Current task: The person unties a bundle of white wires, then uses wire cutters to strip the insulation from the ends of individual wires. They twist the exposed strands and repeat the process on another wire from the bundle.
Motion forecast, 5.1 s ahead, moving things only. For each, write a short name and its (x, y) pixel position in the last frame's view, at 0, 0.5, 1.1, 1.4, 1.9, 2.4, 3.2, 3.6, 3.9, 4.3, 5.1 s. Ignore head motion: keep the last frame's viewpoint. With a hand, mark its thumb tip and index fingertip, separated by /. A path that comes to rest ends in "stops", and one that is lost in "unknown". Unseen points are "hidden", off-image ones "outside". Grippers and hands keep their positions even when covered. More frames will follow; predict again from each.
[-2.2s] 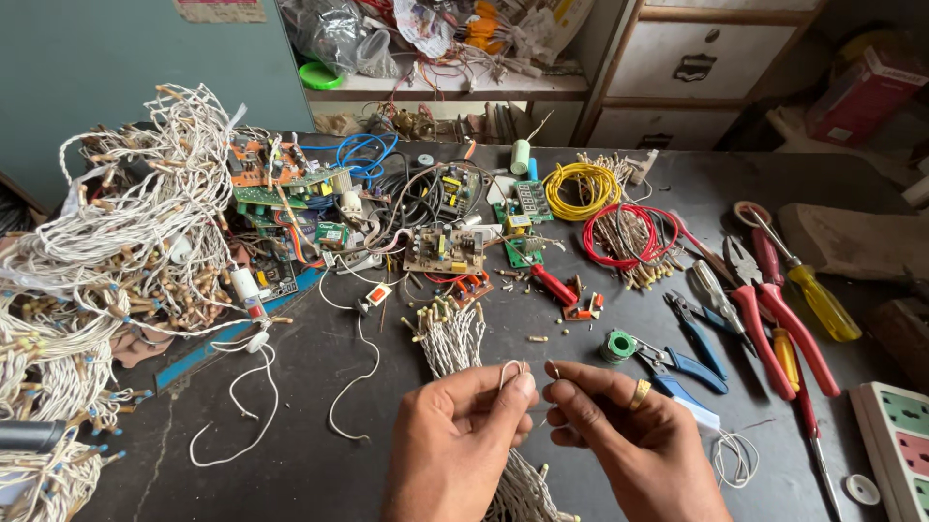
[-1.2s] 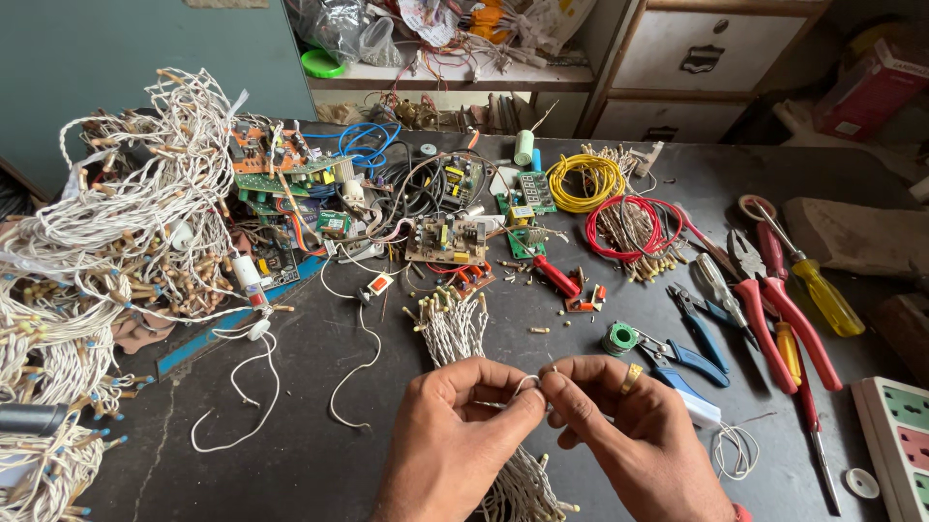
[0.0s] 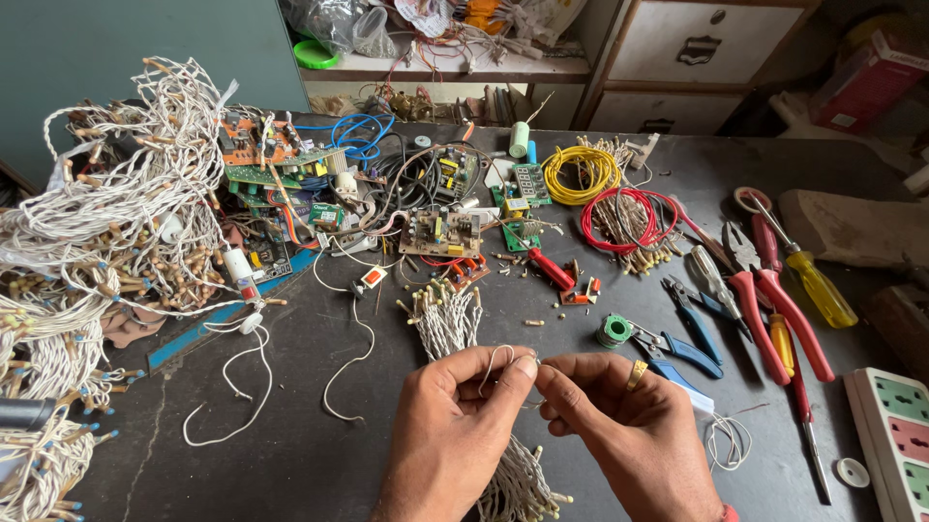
thin white wire strand: (507, 351) (501, 356) (495, 379) (495, 379) (523, 377) (513, 370) (518, 366) (512, 365) (525, 373) (514, 367) (513, 367)
left hand: (528, 361)/(535, 364) (530, 364)/(531, 371) (520, 403)/(518, 413) (528, 400)/(529, 403) (518, 379)/(515, 375) (518, 378)/(517, 367) (524, 372)/(521, 363) (516, 370)/(515, 356) (529, 379)/(523, 372) (517, 375)/(516, 360) (520, 378)/(519, 361)
right hand: (554, 382)/(543, 374) (554, 388)/(543, 377) (559, 424)/(539, 389) (559, 409)/(551, 384) (559, 385)/(547, 391) (553, 387)/(553, 359) (559, 393)/(565, 375) (567, 392)/(567, 349) (564, 390)/(558, 390) (557, 406)/(557, 347) (574, 405)/(568, 370)

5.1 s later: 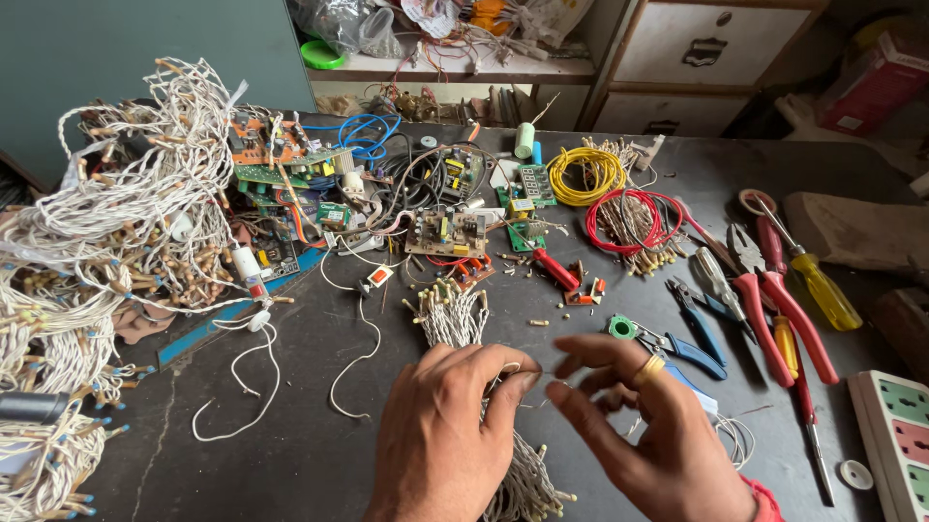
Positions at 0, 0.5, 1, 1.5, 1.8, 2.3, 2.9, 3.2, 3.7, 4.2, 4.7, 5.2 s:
bundle of white string-light wires: (459, 338) (459, 338) (459, 338) (459, 338) (459, 338) (459, 338) (459, 338) (459, 338) (459, 338) (459, 338) (459, 338) (478, 407)
thin white wire strand: (518, 367) (536, 383) (514, 394) (518, 401) (520, 404) (519, 402) (519, 402) (541, 402) (542, 395) (545, 378) (550, 400) (531, 402)
left hand: (525, 378)/(524, 361) (550, 391)/(539, 385) (521, 365)/(508, 359) (505, 448)/(499, 430) (513, 442)/(496, 416) (515, 512)/(534, 465) (507, 419)/(500, 375) (540, 450)/(529, 388) (542, 406)/(536, 389) (537, 391)/(534, 369) (548, 407)/(519, 403) (529, 432)/(428, 385)
right hand: (578, 405)/(572, 371) (576, 382)/(580, 375) (568, 395)/(593, 409) (545, 485)/(527, 445) (577, 436)/(570, 415) (579, 518)/(566, 486) (564, 468)/(545, 449) (579, 394)/(556, 378) (587, 375)/(571, 363) (594, 367)/(576, 354) (581, 397)/(565, 384) (563, 413)/(564, 387)

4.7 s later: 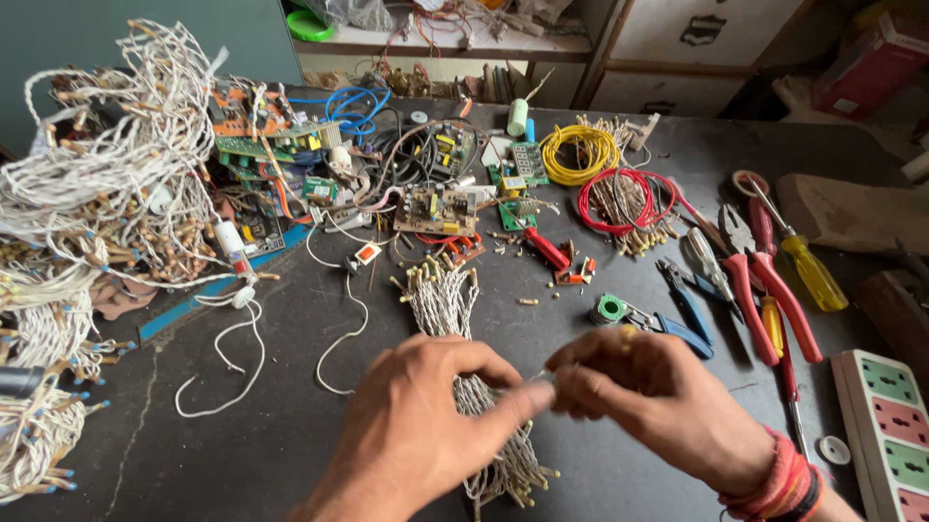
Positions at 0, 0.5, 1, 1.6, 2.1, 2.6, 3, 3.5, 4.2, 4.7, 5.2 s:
bundle of white string-light wires: (470, 391) (466, 384) (467, 360) (468, 358) (465, 352) (451, 358) (442, 318) stops
thin white wire strand: (537, 377) (517, 378) (517, 378) (517, 378) (517, 378) (519, 364) (530, 360) (526, 357) (532, 364) (532, 362) (533, 356)
left hand: (535, 385)/(507, 381) (517, 410)/(417, 364) (488, 376)/(416, 311) (453, 344)/(469, 321) (449, 346)/(470, 330) (466, 373)/(441, 316) (521, 370)/(516, 347) (509, 364)/(507, 351) (515, 372)/(514, 354) (516, 367)/(521, 351) (523, 365)/(521, 341)
right hand: (569, 375)/(553, 363) (551, 392)/(553, 367) (584, 354)/(584, 342) (552, 376)/(527, 379) (548, 441)/(546, 415) (559, 374)/(547, 361) (582, 359)/(555, 355) (607, 352)/(595, 300) (566, 375)/(550, 338) (561, 376)/(553, 357) (560, 368)/(545, 359)

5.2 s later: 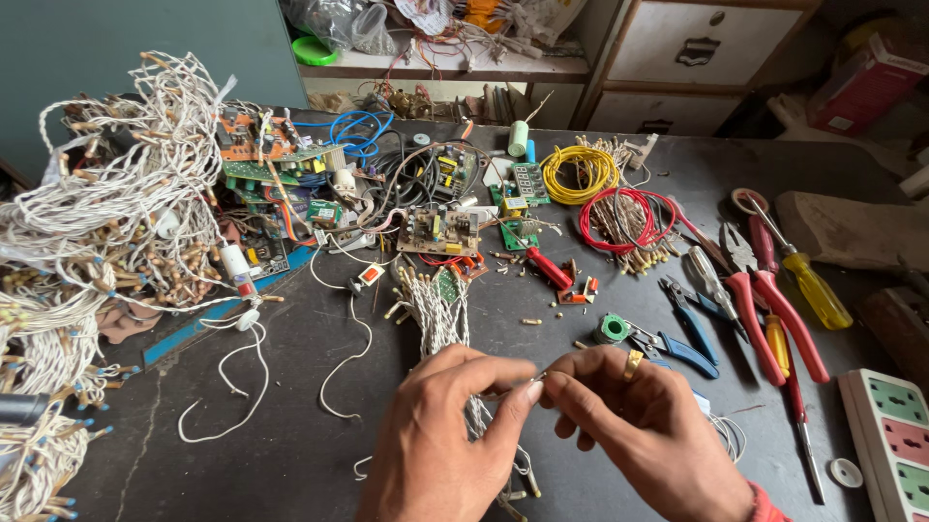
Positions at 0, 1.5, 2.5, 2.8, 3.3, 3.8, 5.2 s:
thin white wire strand: (537, 377) (522, 370) (521, 368) (521, 365) (522, 380) (525, 368) (534, 369)
left hand: (527, 386)/(524, 362) (516, 376)/(514, 354) (494, 362)/(489, 357) (497, 360)/(485, 358) (504, 386)/(486, 377) (503, 353)/(504, 355) (538, 380)/(520, 362)
right hand: (565, 389)/(549, 379) (547, 398)/(544, 366) (546, 379)/(537, 374) (553, 384)/(545, 374) (548, 381)/(536, 377) (559, 370)/(542, 376) (559, 378)/(539, 383)

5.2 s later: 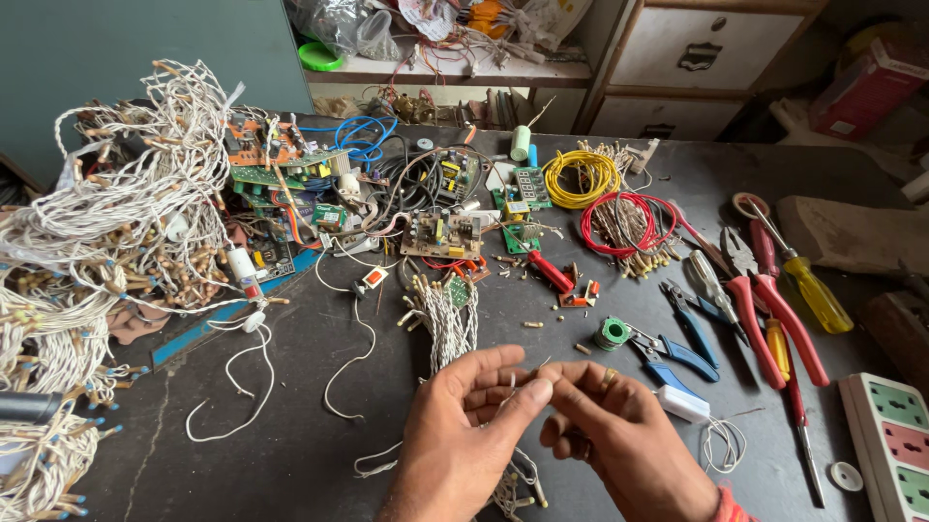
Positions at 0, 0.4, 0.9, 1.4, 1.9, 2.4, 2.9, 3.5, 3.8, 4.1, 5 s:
thin white wire strand: (536, 371) (530, 379) (527, 384) (533, 395) (525, 378) (538, 381) (537, 385) (525, 353) (525, 353) (533, 360) (524, 358)
blue-handled wire cutters: (663, 354) (663, 354) (663, 354) (663, 354) (663, 354) (663, 354) (666, 352) (604, 376) (569, 388) (562, 388) (549, 371)
left hand: (539, 382)/(521, 364) (525, 379)/(520, 358) (520, 393)/(524, 368) (526, 399)/(525, 382) (524, 376)/(515, 365) (543, 394)/(533, 386) (546, 384)/(533, 379) (521, 366)/(523, 360) (523, 366)/(525, 361) (532, 374)/(534, 367) (530, 369)/(528, 367)
right hand: (561, 381)/(541, 385) (549, 387)/(547, 362) (550, 411)/(538, 384) (633, 336)/(640, 309) (540, 416)/(532, 404) (585, 371)/(573, 363) (644, 372)/(660, 327) (599, 394)/(577, 371) (570, 427)/(570, 365) (562, 435)/(574, 369) (550, 394)/(563, 395)

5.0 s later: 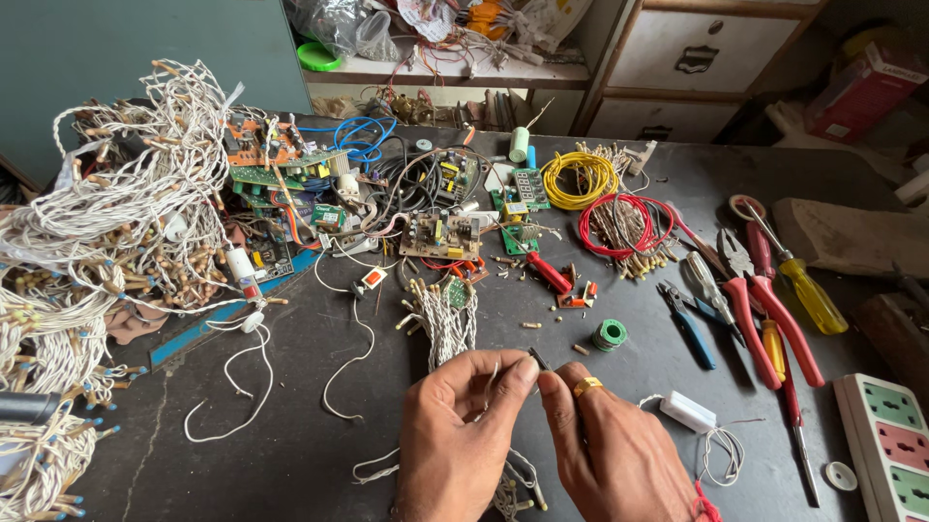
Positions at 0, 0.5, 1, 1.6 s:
thin white wire strand: (523, 358) (544, 374) (520, 403) (523, 356)
blue-handled wire cutters: (547, 371) (644, 354) (597, 390) (602, 367)
left hand: (528, 369)/(526, 367) (540, 383)/(529, 379) (546, 406)/(532, 385) (521, 365)/(518, 369)
right hand: (548, 394)/(561, 395) (623, 352)/(614, 364) (551, 410)/(545, 392) (574, 365)/(594, 352)

